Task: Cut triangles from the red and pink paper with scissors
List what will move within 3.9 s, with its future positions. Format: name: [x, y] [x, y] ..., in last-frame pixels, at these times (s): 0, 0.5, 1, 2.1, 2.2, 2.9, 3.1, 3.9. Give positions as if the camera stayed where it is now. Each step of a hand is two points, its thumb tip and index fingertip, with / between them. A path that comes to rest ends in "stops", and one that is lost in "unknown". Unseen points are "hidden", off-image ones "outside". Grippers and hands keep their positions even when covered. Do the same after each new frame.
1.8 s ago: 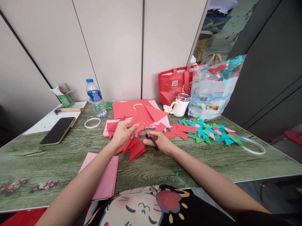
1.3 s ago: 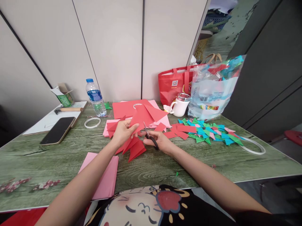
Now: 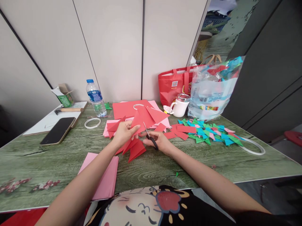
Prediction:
folded red paper sheet: [144, 120] [144, 120] [144, 120] [146, 123] [146, 123] [145, 123] [145, 123] [141, 127]
left hand: [141, 126]/[140, 131] [141, 126]/[140, 131] [141, 125]/[140, 131] [144, 127]/[144, 136] [144, 127]/[144, 135] [144, 127]/[143, 134] stops
right hand: [143, 143]/[141, 138] [143, 142]/[142, 138] [143, 143]/[143, 139] [143, 144]/[147, 137] [143, 144]/[147, 137] [143, 144]/[145, 139] stops

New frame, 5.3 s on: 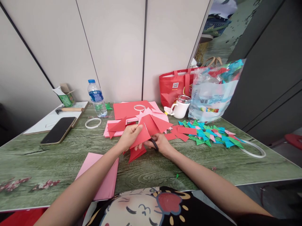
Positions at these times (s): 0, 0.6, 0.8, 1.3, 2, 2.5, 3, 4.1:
folded red paper sheet: [144, 131] [143, 132] [141, 133] [138, 130] [137, 132] [139, 136] [140, 141] [141, 140]
left hand: [145, 127]/[143, 136] [142, 124]/[140, 132] [141, 124]/[141, 131] [138, 121]/[138, 128] [138, 120]/[139, 127] [142, 124]/[142, 131] [142, 126]/[137, 134] [142, 126]/[137, 135]
right hand: [143, 144]/[144, 143] [142, 146]/[144, 144] [143, 149]/[144, 137] [145, 143]/[145, 135] [147, 141]/[146, 133] [146, 144]/[143, 132] [145, 147]/[143, 136] [145, 144]/[141, 136]

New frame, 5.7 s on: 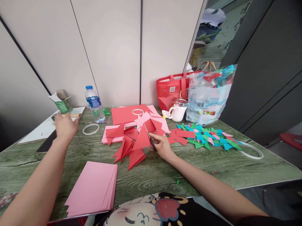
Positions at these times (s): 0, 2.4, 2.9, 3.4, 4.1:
black-handled scissors: [151, 139] [156, 135] [156, 135] [159, 132] [160, 132]
folded red paper sheet: [143, 139] [142, 146] [142, 146] [142, 146] hidden
black smartphone: [48, 143] hidden [54, 140] [56, 138] [56, 138]
right hand: [147, 143]/[144, 135] [150, 135]/[153, 129] [150, 136]/[153, 130] [152, 132]/[156, 128] [154, 131]/[158, 126]

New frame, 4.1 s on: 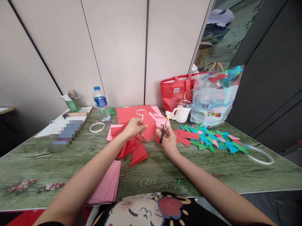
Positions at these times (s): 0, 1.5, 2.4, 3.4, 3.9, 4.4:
black-handled scissors: [163, 132] [160, 134] [151, 141] stops
red paper piece: [149, 126] [145, 128] [140, 121] stops
left hand: [150, 129]/[144, 129] [153, 135]/[153, 141] [146, 127]/[147, 134] stops
right hand: [156, 131]/[161, 126] [151, 136]/[155, 130] [146, 147]/[146, 141] [145, 150]/[146, 143] [145, 148]/[145, 143] [145, 147]/[146, 144]

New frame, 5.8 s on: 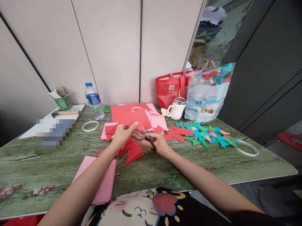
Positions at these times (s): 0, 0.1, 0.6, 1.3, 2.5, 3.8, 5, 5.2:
black-handled scissors: [147, 138] [147, 138] [148, 139] [148, 139] [149, 139] [149, 139] [159, 127] [155, 130]
red paper piece: [136, 121] [136, 120] [137, 124] [137, 125] [137, 126] [137, 129] [130, 128] [132, 130]
left hand: [140, 124]/[141, 131] [139, 124]/[140, 127] [144, 128]/[142, 132] [143, 128]/[142, 132] [141, 127]/[139, 127] [142, 128]/[141, 131] [127, 119]/[127, 123] [124, 121]/[126, 123]
right hand: [141, 143]/[142, 140] [141, 143]/[142, 140] [141, 146]/[143, 138] [140, 145]/[145, 140] [143, 144]/[141, 135] [142, 142]/[143, 133] [155, 126]/[156, 126] [150, 129]/[151, 127]

